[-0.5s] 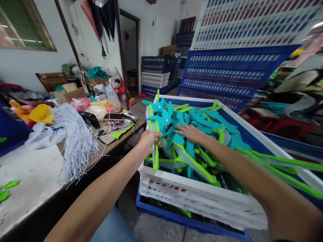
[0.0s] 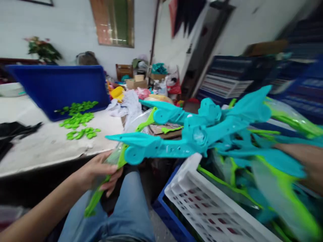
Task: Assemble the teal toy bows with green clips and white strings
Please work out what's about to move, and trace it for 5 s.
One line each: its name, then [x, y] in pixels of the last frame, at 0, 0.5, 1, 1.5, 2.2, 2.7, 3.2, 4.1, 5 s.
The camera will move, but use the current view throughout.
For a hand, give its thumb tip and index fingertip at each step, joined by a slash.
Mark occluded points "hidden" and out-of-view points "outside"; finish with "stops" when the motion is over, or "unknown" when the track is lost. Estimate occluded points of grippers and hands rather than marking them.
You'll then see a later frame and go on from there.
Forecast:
teal toy bow with green limbs: [200, 191] [142, 191] [92, 191] [95, 173] [101, 173] [98, 175] [98, 175] [97, 176] [96, 187]
teal toy bow with green limbs: [208, 116] [103, 180] [85, 215] [72, 204] [72, 204] [72, 204] [72, 204] [72, 204] [84, 225]
teal toy bow with green limbs: [197, 139] [92, 227] [86, 237] [63, 225] stops
small green clip: hidden hidden hidden hidden [88, 133] [95, 134] [105, 136] [93, 173] [91, 183]
left hand: [119, 168]/[117, 168] outside outside [78, 170]/[81, 166] [102, 172]/[99, 162] [103, 206]/[108, 199] [97, 207]/[100, 209] [99, 165]/[95, 172] [96, 178]/[97, 179]

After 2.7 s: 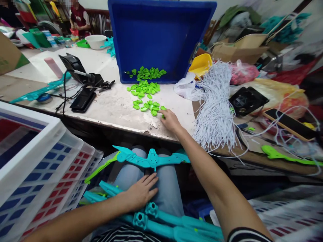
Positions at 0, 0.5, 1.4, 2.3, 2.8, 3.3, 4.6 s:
teal toy bow with green limbs: [152, 159] [152, 159] [151, 161] [147, 169] [150, 172] [149, 171] [141, 170]
teal toy bow with green limbs: [152, 210] [152, 210] [152, 210] [146, 220] [140, 241] [142, 222] [142, 222]
white string: hidden hidden hidden hidden hidden [203, 149] [254, 192]
small green clip: [163, 116] [174, 123] [153, 160] [149, 169] [151, 175] hidden [148, 172]
left hand: [153, 195]/[157, 190] [149, 195]/[151, 197] [160, 155]/[152, 156] [151, 163]/[150, 163] [151, 185]/[154, 169] [144, 179]/[153, 166] [213, 219]/[219, 224]
right hand: [163, 118]/[158, 112] [171, 124]/[170, 122] [153, 161]/[150, 158] [138, 210]/[138, 194] [141, 232]/[140, 218] [198, 150]/[199, 155] [232, 228]/[226, 223]

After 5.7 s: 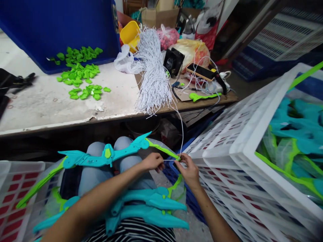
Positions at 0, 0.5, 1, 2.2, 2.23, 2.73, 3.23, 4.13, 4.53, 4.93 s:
teal toy bow with green limbs: [108, 155] [109, 153] [109, 152] [82, 160] [82, 161] [60, 173] [64, 174] [73, 172] [80, 172] [101, 162]
white string: [182, 134] [119, 171] [73, 192] [47, 170] [47, 171] [40, 182] [13, 148] outside outside [18, 154]
left hand: [166, 160]/[163, 163] [29, 177]/[30, 182] [24, 190]/[45, 185] [3, 162]/[5, 161] [2, 162]/[6, 161] outside/[4, 173] [14, 174]/[23, 166] outside outside [11, 165]/[23, 162]
right hand: [176, 160]/[178, 153] [169, 155]/[171, 143] [90, 161]/[80, 156] [91, 160]/[86, 156] [91, 159]/[86, 156] outside/[0, 176] [7, 114]/[17, 117] outside outside [20, 148]/[23, 153]

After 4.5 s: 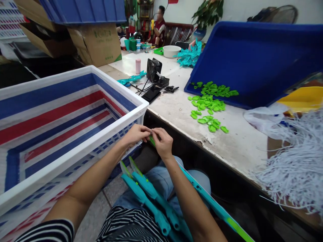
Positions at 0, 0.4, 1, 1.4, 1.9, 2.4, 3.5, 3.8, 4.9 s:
teal toy bow with green limbs: [197, 188] [202, 192] [198, 180] [188, 183] [191, 184] [190, 184] [190, 184] [189, 185] [67, 140]
white string: [151, 133] [161, 132] [221, 182] [193, 160] [199, 165] [196, 163] [194, 162] [194, 163] [52, 133]
small green clip: hidden hidden hidden [213, 133] [217, 130] [223, 146] [189, 186] [188, 187] [68, 140]
left hand: [150, 133]/[153, 135] [154, 134]/[155, 135] [190, 182]/[197, 169] [190, 181]/[186, 173] [193, 182]/[190, 178] [193, 182]/[188, 177] [193, 183]/[188, 181] [189, 184]/[190, 177] [61, 146]/[64, 139]
right hand: [153, 131]/[149, 132] [167, 131]/[162, 133] [213, 127]/[214, 127] [218, 133]/[217, 134] [216, 130]/[220, 131] [225, 147]/[220, 143] [189, 188]/[193, 180] [186, 190]/[193, 177] unknown

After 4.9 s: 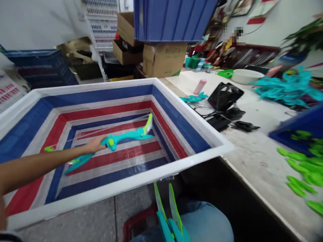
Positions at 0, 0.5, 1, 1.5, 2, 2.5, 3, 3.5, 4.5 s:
teal toy bow with green limbs: [179, 232] outside outside outside outside outside outside outside outside

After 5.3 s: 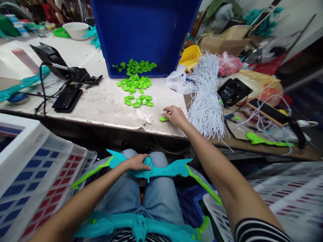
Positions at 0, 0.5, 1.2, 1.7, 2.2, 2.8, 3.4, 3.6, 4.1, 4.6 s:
teal toy bow with green limbs: [140, 227] [140, 227] [140, 227] [140, 227] [139, 234] [142, 214] [139, 217] [139, 219] [140, 215] [140, 217]
small green clip: [164, 119] [150, 157] [146, 169] stops
small green clip: [150, 104] [150, 104] [150, 104] [150, 106] [161, 117] [164, 122] [140, 217] stops
left hand: [151, 169]/[150, 157] [149, 158]/[148, 163] [150, 165]/[145, 165] [145, 191]/[146, 184] [140, 240]/[136, 217] [145, 217]/[139, 206] [145, 197]/[136, 206] [144, 205]/[138, 209] [142, 219]/[142, 208] [143, 218]/[144, 206]
right hand: [163, 113]/[163, 112] [151, 157]/[148, 152] [145, 171]/[147, 162] [150, 106]/[151, 105] [166, 116]/[165, 117] [164, 124]/[160, 122] [140, 226]/[136, 217] [140, 224]/[137, 216] [137, 223]/[139, 198] [136, 222]/[139, 195]

